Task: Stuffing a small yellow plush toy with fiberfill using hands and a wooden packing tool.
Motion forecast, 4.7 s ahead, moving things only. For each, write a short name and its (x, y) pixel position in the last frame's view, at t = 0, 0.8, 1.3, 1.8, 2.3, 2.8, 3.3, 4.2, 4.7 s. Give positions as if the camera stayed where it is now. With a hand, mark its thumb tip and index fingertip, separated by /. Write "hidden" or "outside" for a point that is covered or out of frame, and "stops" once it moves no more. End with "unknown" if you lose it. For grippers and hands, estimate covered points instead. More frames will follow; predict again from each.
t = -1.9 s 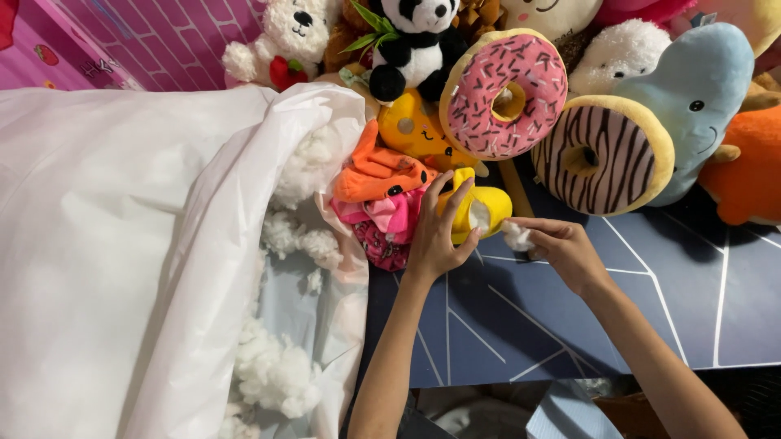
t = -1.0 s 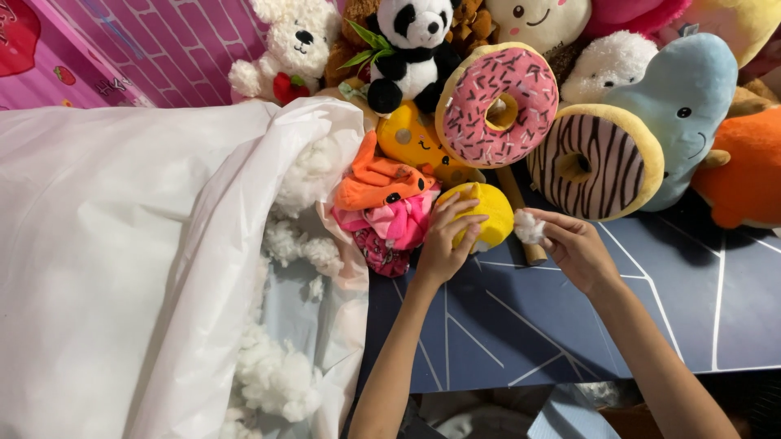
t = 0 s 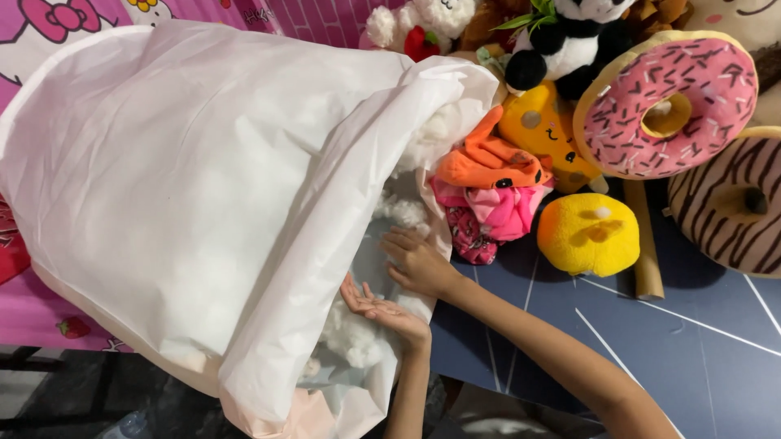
small yellow plush toy: (588, 234) (588, 234) (588, 234) (608, 222) (584, 231) (580, 224) (581, 229) stops
white fiberfill tuft: (491, 238) (428, 248) (655, 227) (686, 235) (600, 202) (599, 219) (587, 221) hidden hidden
left hand: (363, 311)/(340, 283) (378, 304)/(357, 271) (570, 281)/(587, 238) (595, 250)/(606, 201) (605, 262)/(598, 189) (584, 251)/(599, 205) (573, 248)/(587, 201) (569, 226)/(588, 205) (556, 220)/(579, 210)
right hand: (387, 265)/(380, 245) (423, 251)/(408, 238) (653, 222)/(660, 190) (693, 226)/(698, 206) (601, 209)/(598, 201) (602, 230)/(590, 220) (584, 225)/(586, 199) (594, 239)/(587, 203) (572, 238)/(585, 208)

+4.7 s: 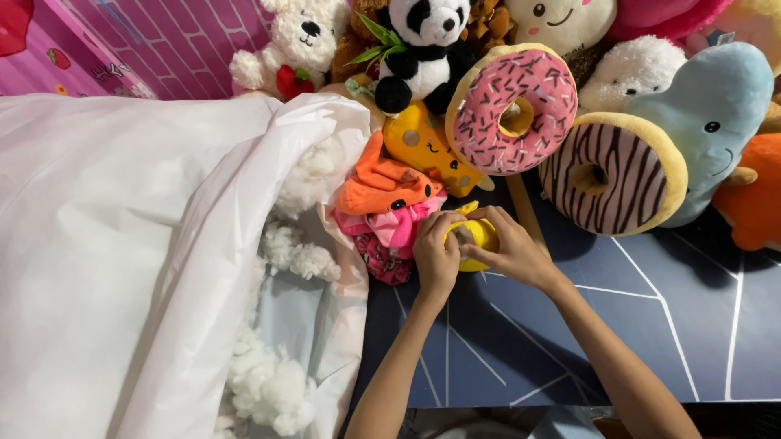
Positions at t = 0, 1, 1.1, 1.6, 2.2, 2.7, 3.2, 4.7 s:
left hand: (448, 233)/(464, 221) (463, 241)/(473, 217) (466, 244)/(476, 216) (462, 246)/(481, 212) (485, 254)/(477, 209) (496, 260)/(494, 222) (495, 259)/(492, 220) (480, 244)/(475, 210)
right hand: (463, 249)/(469, 218) (464, 252)/(471, 214) (463, 249)/(473, 213) (471, 249)/(475, 215) (485, 232)/(479, 206) (500, 234)/(493, 215) (500, 231)/(491, 215) (482, 238)/(473, 204)

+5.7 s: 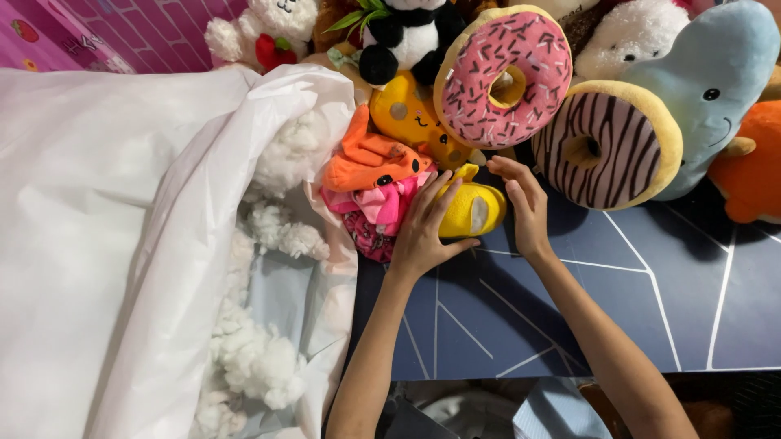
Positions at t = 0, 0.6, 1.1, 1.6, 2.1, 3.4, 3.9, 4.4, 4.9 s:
small yellow plush toy: (470, 209) (465, 211) (467, 208) (458, 201) (466, 190) (471, 181) stops
white fiberfill tuft: hidden hidden hidden hidden hidden hidden hidden (257, 371) (287, 324)
left hand: (483, 241)/(463, 178) (475, 223)/(449, 182) (487, 239)/(438, 168) (470, 211)/(431, 182) (467, 211)/(436, 169) (401, 232)/(345, 218) (292, 359)/(248, 331) outside/(220, 436) (286, 339)/(264, 317)
right hand: (509, 177)/(494, 155) (494, 188)/(474, 178) (511, 184)/(483, 161) (495, 188)/(485, 167) (490, 184)/(494, 153) (519, 187)/(527, 149) (359, 287)/(336, 276) (279, 380)/(249, 349) (298, 322)/(282, 321)

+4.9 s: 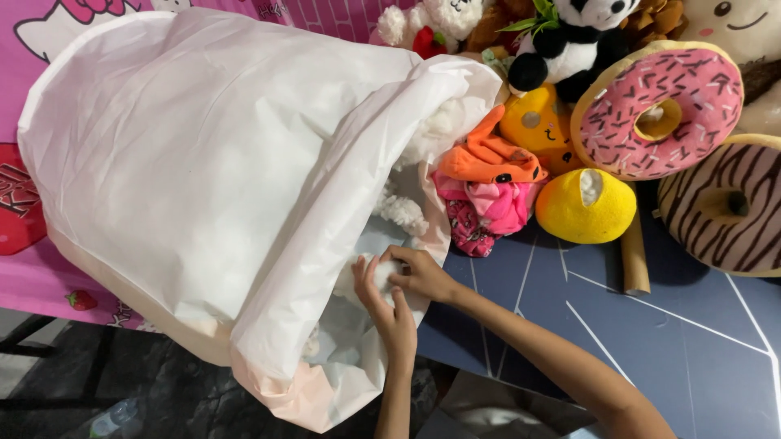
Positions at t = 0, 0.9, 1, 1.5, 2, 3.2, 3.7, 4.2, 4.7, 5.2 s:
white fiberfill tuft: (384, 276) (615, 183) (650, 181) (647, 206) (629, 211) (629, 211) (611, 217) (644, 208) (634, 207) (636, 215)
left hand: (392, 283)/(376, 259) (418, 270)/(395, 240) (450, 262)/(433, 240) (637, 216)/(627, 193) (611, 198)/(615, 193) (638, 221)/(618, 197) (597, 200)/(594, 217) (637, 217)/(651, 196) (619, 213)/(637, 191) (618, 220)/(630, 187)
right hand: (393, 277)/(382, 271) (624, 194)/(633, 182) (659, 193)/(672, 177) (651, 215)/(657, 206) (626, 218)/(633, 207) (632, 214)/(651, 194) (611, 221)/(622, 202) (636, 211)/(640, 206) (632, 213)/(647, 197) (623, 218)/(628, 212)

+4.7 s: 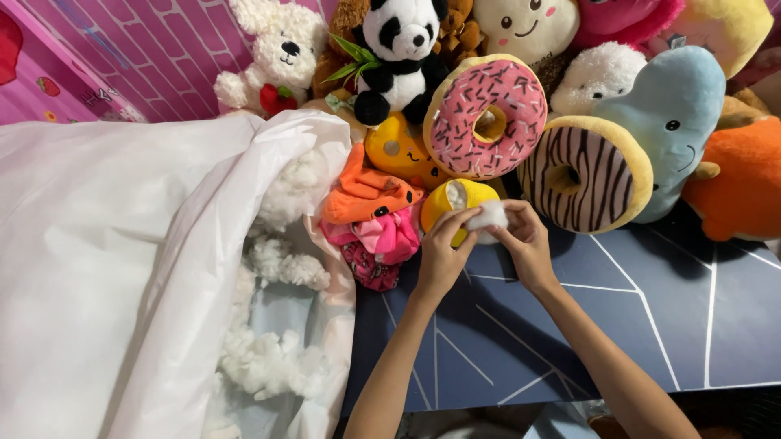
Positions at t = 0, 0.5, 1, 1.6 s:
white fiberfill tuft: (487, 219) (492, 224) (502, 217) (471, 225)
left hand: (477, 228)/(482, 206) (479, 234)/(477, 203) (482, 246)/(451, 188) (466, 249)/(455, 205)
right hand: (489, 223)/(496, 206) (486, 227)/(488, 221) (500, 217)/(504, 210) (467, 224)/(478, 213)

